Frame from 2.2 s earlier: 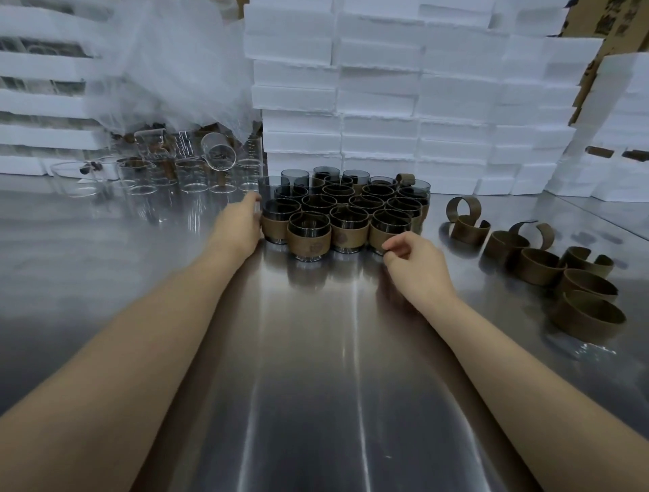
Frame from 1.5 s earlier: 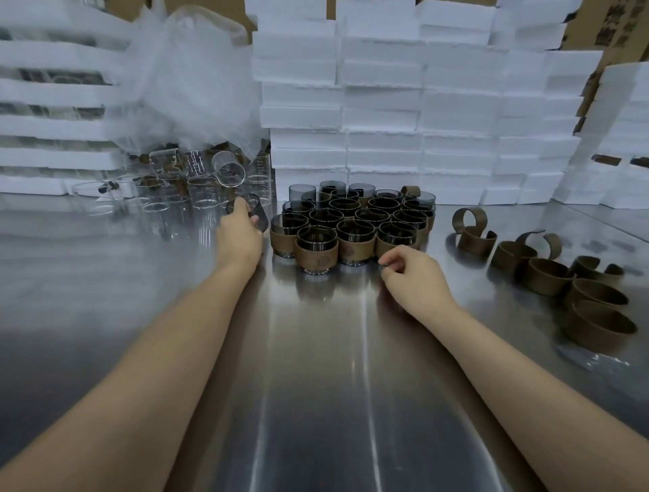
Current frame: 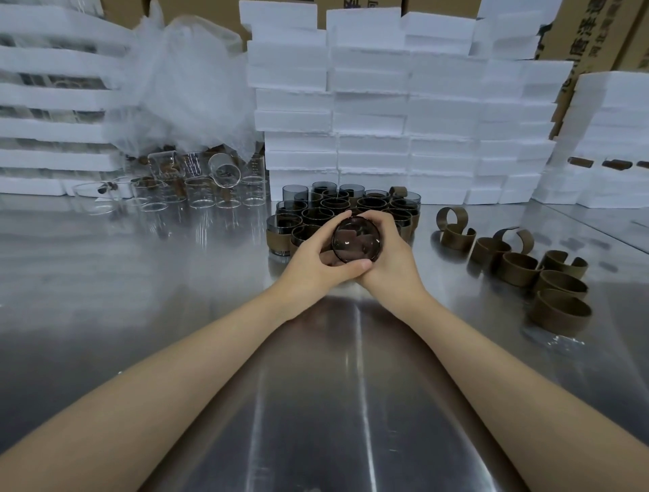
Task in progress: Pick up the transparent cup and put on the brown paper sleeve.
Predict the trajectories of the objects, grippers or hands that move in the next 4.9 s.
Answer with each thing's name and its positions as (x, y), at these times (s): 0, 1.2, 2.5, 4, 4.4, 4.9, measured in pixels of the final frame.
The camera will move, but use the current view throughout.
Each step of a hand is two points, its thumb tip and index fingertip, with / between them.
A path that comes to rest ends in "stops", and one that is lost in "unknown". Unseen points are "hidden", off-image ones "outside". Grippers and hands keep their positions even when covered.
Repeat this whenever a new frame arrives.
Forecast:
smoky transparent glass cup: (356, 240) (341, 265) (353, 231) (338, 250) (340, 255) (349, 224)
left hand: (368, 264)/(354, 211) (364, 246)/(339, 233) (344, 229)/(348, 203) (360, 237)/(349, 231) (324, 216)/(349, 230) (367, 257)/(387, 234)
right hand: (339, 263)/(355, 219) (334, 282)/(326, 237) (344, 230)/(328, 235) (351, 220)/(323, 269) (327, 245)/(315, 271) (347, 258)/(346, 239)

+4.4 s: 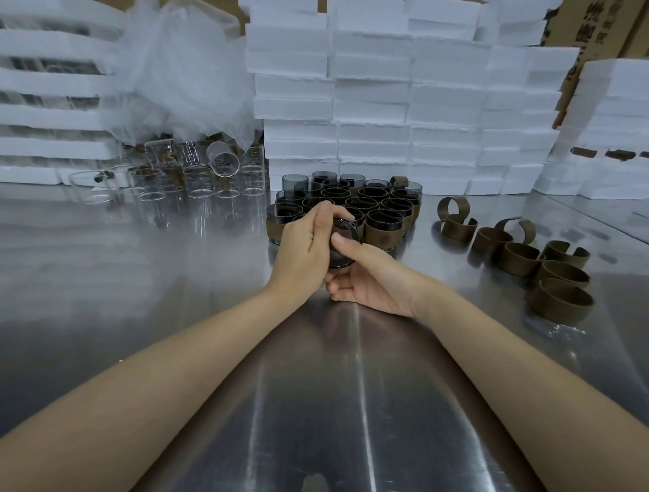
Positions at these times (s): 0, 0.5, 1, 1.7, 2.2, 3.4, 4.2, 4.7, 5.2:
smoky transparent glass cup: (342, 243) (351, 212) (346, 247) (360, 225) (346, 219) (347, 215) (347, 237) (357, 230) (354, 236)
left hand: (326, 204)/(350, 218) (369, 245)/(389, 222) (335, 205)/(349, 193) (330, 215)/(365, 224) (369, 229)/(344, 218) (328, 207)/(346, 209) (339, 217)/(343, 193) (368, 235)/(350, 203) (357, 228)/(355, 209)
right hand: (328, 233)/(316, 260) (348, 247)/(347, 228) (337, 274)/(353, 243) (365, 258)/(359, 198) (382, 228)/(359, 206) (330, 249)/(359, 185) (327, 261)/(354, 239) (373, 206)/(349, 230) (438, 239)/(444, 230)

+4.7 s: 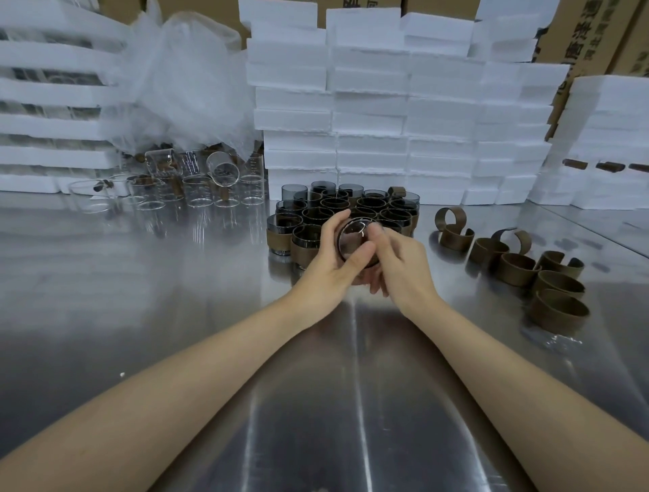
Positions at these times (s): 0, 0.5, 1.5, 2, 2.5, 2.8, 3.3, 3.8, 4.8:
smoky transparent glass cup: (358, 241) (354, 247) (363, 261) (361, 257) (362, 257) (366, 256) (358, 254) (361, 253) (356, 249)
brown paper sleeve: (488, 252) (488, 252) (437, 262) (415, 266) (381, 232) (374, 243) (361, 247) stops
left hand: (369, 246)/(351, 214) (357, 239)/(356, 220) (367, 255)/(369, 232) (353, 253)/(360, 229) (350, 243)/(360, 227) (369, 252)/(362, 228) (352, 264)/(373, 237) (349, 267)/(360, 226) (345, 264)/(362, 228)
right hand: (373, 218)/(350, 241) (437, 250)/(442, 240) (467, 240)/(464, 230) (417, 243)/(424, 238) (392, 212)/(388, 214) (374, 227)/(365, 221) (368, 232)/(359, 224) (368, 235)/(359, 223) (367, 230)/(352, 228)

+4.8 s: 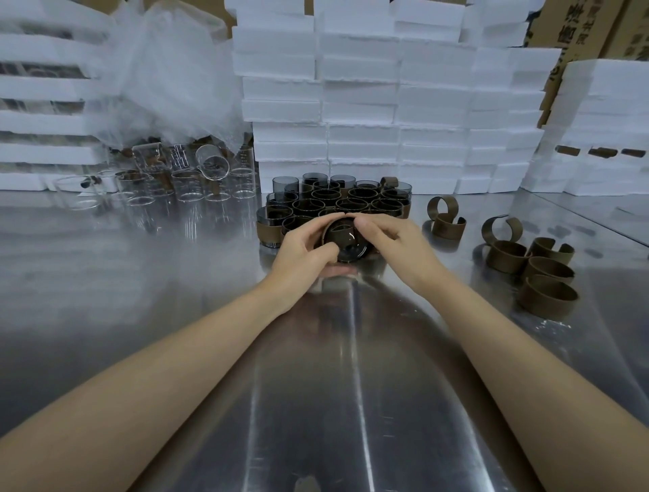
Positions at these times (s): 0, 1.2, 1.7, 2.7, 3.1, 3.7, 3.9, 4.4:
smoky transparent glass cup: (346, 239) (353, 229) (353, 228) (343, 231) (341, 237) (341, 238) (343, 243) (341, 250)
brown paper sleeve: (345, 233) (352, 237) (352, 220) (343, 234) (341, 240) (341, 240) (343, 244) (341, 253)
left hand: (334, 254)/(352, 218) (333, 214)/(347, 226) (355, 253)/(337, 203) (337, 261)/(336, 210) (331, 264)/(334, 213) (330, 265)/(335, 216) (328, 269)/(338, 221) (325, 274)/(341, 235)
right hand: (356, 220)/(342, 218) (371, 202)/(347, 211) (367, 209)/(351, 200) (366, 254)/(347, 207) (364, 260)/(347, 218) (364, 258)/(348, 218) (363, 261)/(350, 222) (370, 249)/(346, 224)

